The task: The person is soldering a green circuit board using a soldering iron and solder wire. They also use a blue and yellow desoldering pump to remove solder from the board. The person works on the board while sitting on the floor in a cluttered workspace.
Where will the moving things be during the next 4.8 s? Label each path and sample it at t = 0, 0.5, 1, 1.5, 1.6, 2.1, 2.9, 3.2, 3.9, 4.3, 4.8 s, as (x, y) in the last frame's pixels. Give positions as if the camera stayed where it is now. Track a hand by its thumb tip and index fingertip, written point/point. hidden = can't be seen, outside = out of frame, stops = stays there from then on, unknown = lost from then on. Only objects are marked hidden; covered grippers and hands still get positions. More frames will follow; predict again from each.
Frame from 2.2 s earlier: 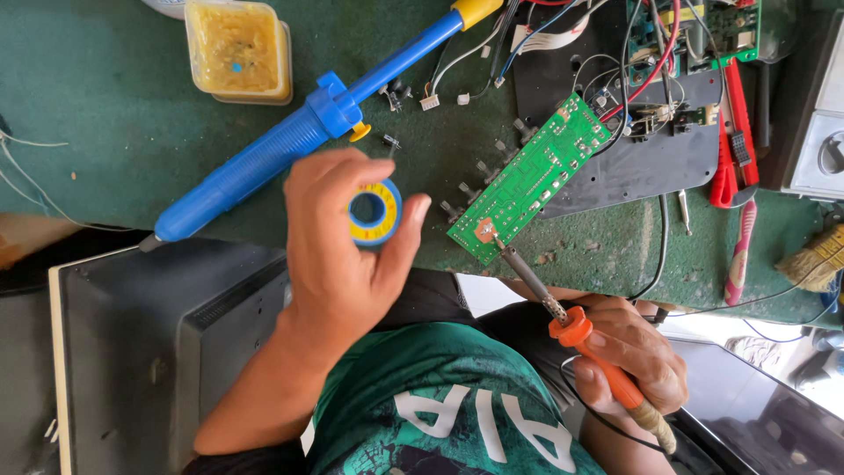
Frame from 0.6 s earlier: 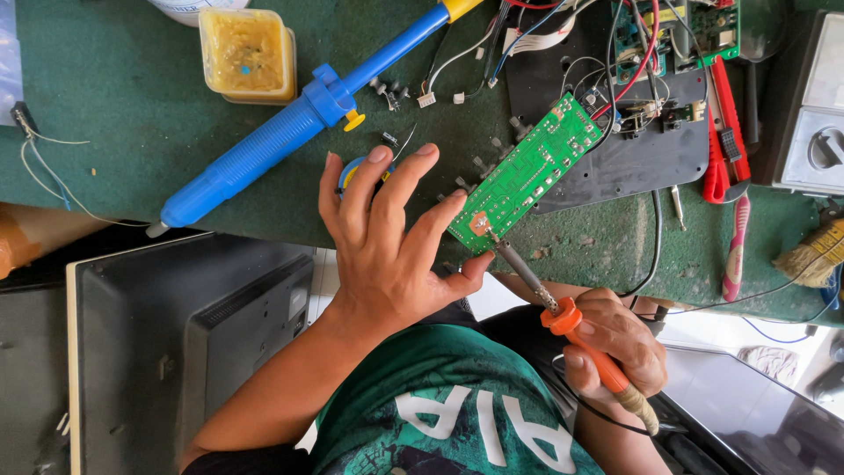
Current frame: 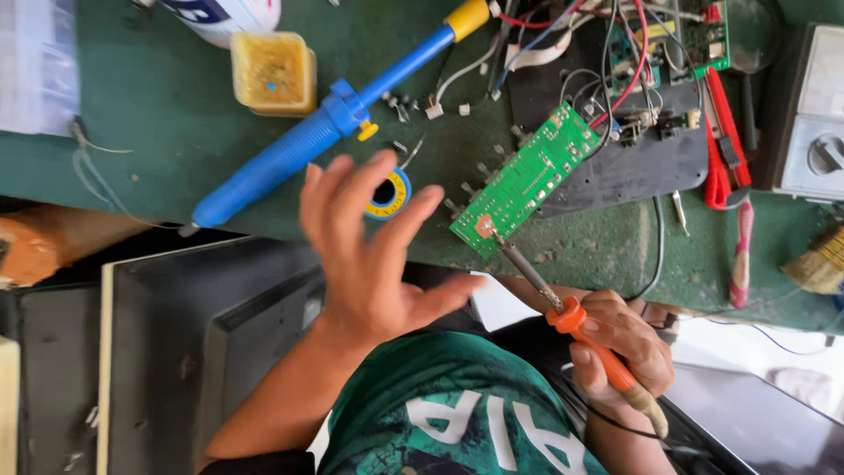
orange-handled soldering iron: (570, 318) (574, 317) (574, 311) (594, 315) (598, 316) (597, 314) (595, 315) (595, 315) (596, 314) (612, 323) (731, 359)
blue and yellow desoldering pump: (336, 115) (327, 121) (365, 279) (532, 323) (530, 320) (542, 327) (548, 326) (556, 330) (573, 325) (543, 351) (500, 373)
left hand: (465, 272)/(425, 190) (301, 187)/(263, 129) (318, 430)/(371, 199) (512, 456)/(519, 237) (517, 449)/(519, 239) (534, 449)/(529, 248) (545, 446)/(533, 244) (550, 460)/(540, 244) (581, 450)/(561, 242) (540, 473)/(517, 263) (521, 446)/(498, 348)
right hand: (582, 345)/(588, 326) (582, 343)/(587, 325) (578, 334)/(588, 319) (594, 339)/(601, 322) (598, 340)/(602, 322) (600, 342)/(603, 321) (597, 337)/(601, 321) (598, 337)/(602, 322) (596, 339)/(601, 322) (621, 350)/(625, 332) (787, 440)/(750, 380)

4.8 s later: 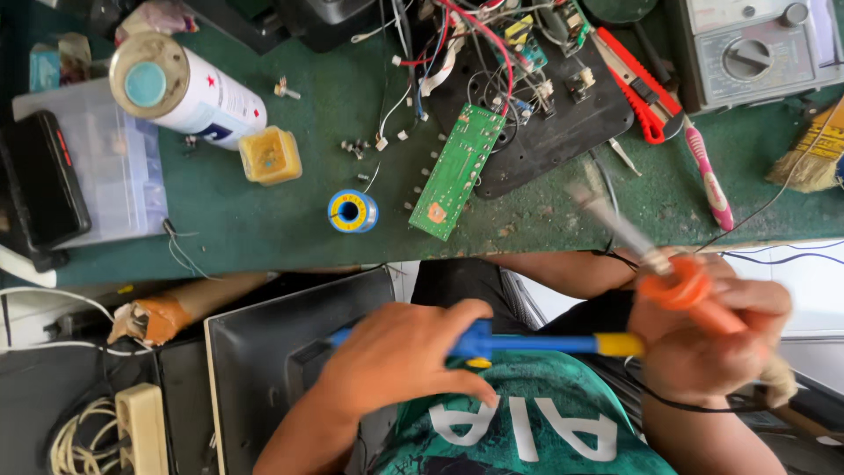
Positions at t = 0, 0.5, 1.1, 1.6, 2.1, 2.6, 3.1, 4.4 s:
orange-handled soldering iron: (681, 284) (714, 244) (553, 280) (554, 283) (564, 280) (557, 281) (540, 283) (537, 278)
blue and yellow desoldering pump: (472, 343) (456, 295) (410, 246) (411, 251) (433, 258) (418, 263) stops
left hand: (496, 401)/(474, 325) (480, 327)/(450, 288) (435, 242)/(402, 214) (424, 244)/(404, 215) (436, 251)/(436, 219) (429, 256)/(407, 242) (409, 247)/(403, 240) (411, 246)/(404, 240)
right hand: (745, 347)/(712, 300) (746, 293)/(746, 267) (569, 298)/(576, 284) (569, 302)/(575, 286) (583, 298)/(587, 282) (572, 301)/(579, 284) (552, 307)/(559, 287) (551, 299)/(559, 282)

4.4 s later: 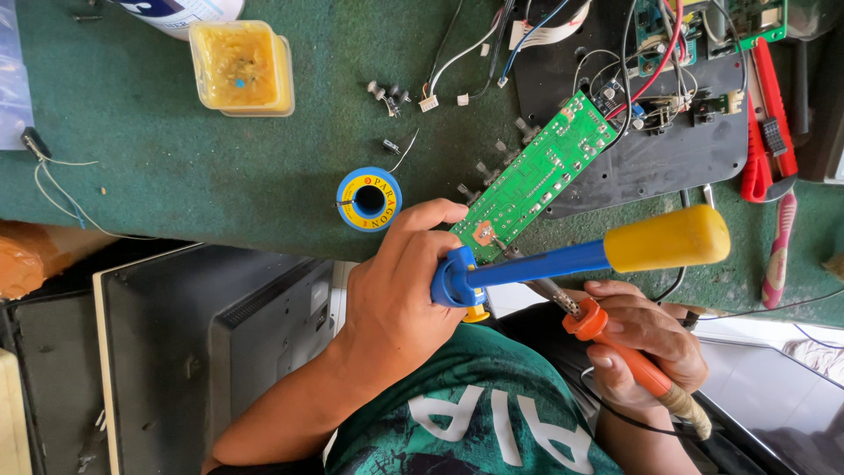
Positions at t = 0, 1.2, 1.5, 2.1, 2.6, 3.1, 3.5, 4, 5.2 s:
blue and yellow solder wire spool: (369, 199) (369, 199) (369, 199) (418, 270) (423, 270) (430, 266) (439, 263) (365, 207) (340, 182)
blue and yellow desoldering pump: (462, 277) (448, 288) (318, 236) (342, 260) (348, 259) (365, 258) (378, 256) (301, 244) (426, 244)
left hand: (453, 255)/(452, 251) (458, 272)/(441, 264) (388, 240)/(328, 228) (431, 302)/(371, 266) (439, 305)/(375, 259) (451, 306)/(394, 252) (454, 301)/(402, 243) (390, 240)/(314, 221) (469, 260)/(425, 221)
right hand: (605, 353)/(614, 333) (604, 348)/(613, 330) (602, 350)/(611, 331) (600, 347)/(613, 326) (602, 349)/(617, 331) (598, 344)/(612, 328) (598, 348)/(611, 328) (596, 347)/(611, 329) (589, 347)/(605, 332)

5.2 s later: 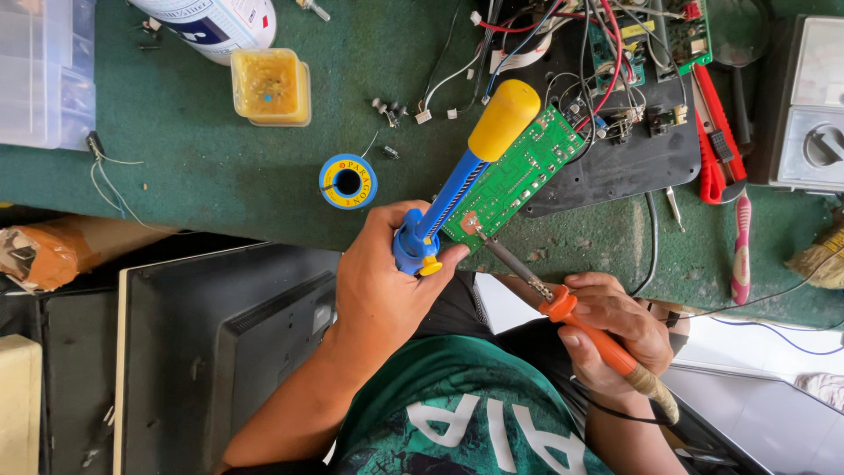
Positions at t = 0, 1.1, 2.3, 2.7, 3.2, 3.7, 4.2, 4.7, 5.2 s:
blue and yellow desoldering pump: (421, 237) (420, 237) (421, 238) (421, 238) (420, 239) (420, 238) (420, 238) (420, 238) (333, 279)
left hand: (459, 253)/(420, 216) (458, 253)/(421, 215) (457, 252)/(420, 218) (457, 253)/(421, 219) (458, 252)/(421, 218) (458, 252)/(420, 218) (457, 252)/(420, 218) (457, 252)/(420, 217) (324, 380)/(371, 225)

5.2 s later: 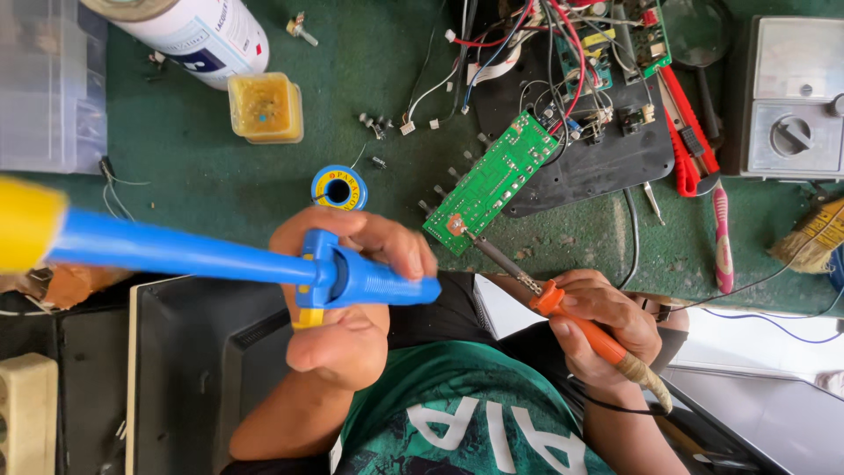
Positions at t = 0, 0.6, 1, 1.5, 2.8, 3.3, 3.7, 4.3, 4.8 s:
orange-handled soldering iron: (551, 301) (557, 301) (556, 300) (560, 306) (645, 316) (576, 314) (579, 311) (657, 353) (664, 365)
blue and yellow desoldering pump: (316, 273) (360, 244) (377, 238) (361, 264) (428, 241) (430, 265) (423, 268) (343, 211) (379, 224)
long green circuit board with knobs: (492, 183) (492, 183) (492, 183) (492, 183) (491, 182) (500, 181) (493, 180) (473, 193) (478, 196)
left hand: (307, 359)/(353, 226) (405, 376)/(410, 193) (446, 332)/(432, 185) (409, 364)/(400, 228) (451, 249)/(421, 200) (456, 252)/(428, 210) (467, 262)/(426, 201) (409, 230)/(400, 211) (422, 240)/(440, 236)
right hand: (558, 321)/(570, 309) (559, 320)/(567, 308) (558, 321)/(567, 308) (565, 324)/(577, 312) (675, 338)/(681, 328) (597, 340)/(609, 330) (599, 336)/(606, 323) (691, 386)/(684, 361) (694, 398)/(694, 375)

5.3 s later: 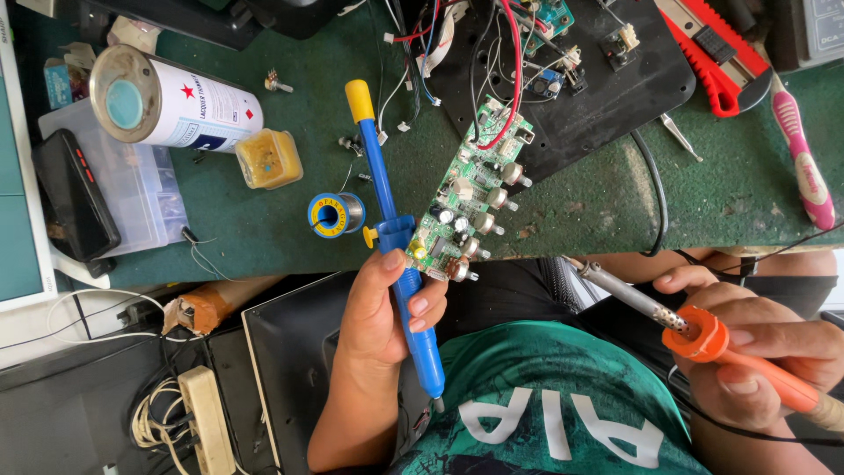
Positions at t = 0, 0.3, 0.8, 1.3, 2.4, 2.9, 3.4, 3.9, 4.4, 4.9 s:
orange-handled soldering iron: (699, 336) (697, 337) (588, 259) (649, 221) outside (827, 324) (692, 348) (666, 345) (756, 336) (691, 317)
blue and yellow solder wire spool: (334, 215) (334, 215) (334, 215) (334, 215) (334, 215) (325, 224) (525, 383) (535, 321) (471, 254) (506, 288)
blue and yellow desoldering pump: (396, 236) (397, 237) (456, 262) (466, 280) (278, 213) (311, 177) stops
long green circuit board with knobs: (471, 191) (473, 191) (518, 211) (553, 179) stops
left hand: (404, 256)/(424, 252) (408, 255)/(425, 244) (487, 278)/(489, 267) (504, 291)/(481, 276) (277, 256)/(235, 213) (326, 243)/(280, 205) (524, 409)/(539, 362) (569, 346)/(555, 281) (526, 239)/(470, 203) (544, 256)/(496, 234)
right hand: (745, 373)/(749, 348) (742, 375)/(745, 344) (532, 319)/(580, 298) (590, 257)/(641, 254) outside (837, 345)/(777, 317) (628, 413)/(686, 405) (614, 369)/(644, 384) (779, 409)/(811, 371) (701, 347)/(723, 327)

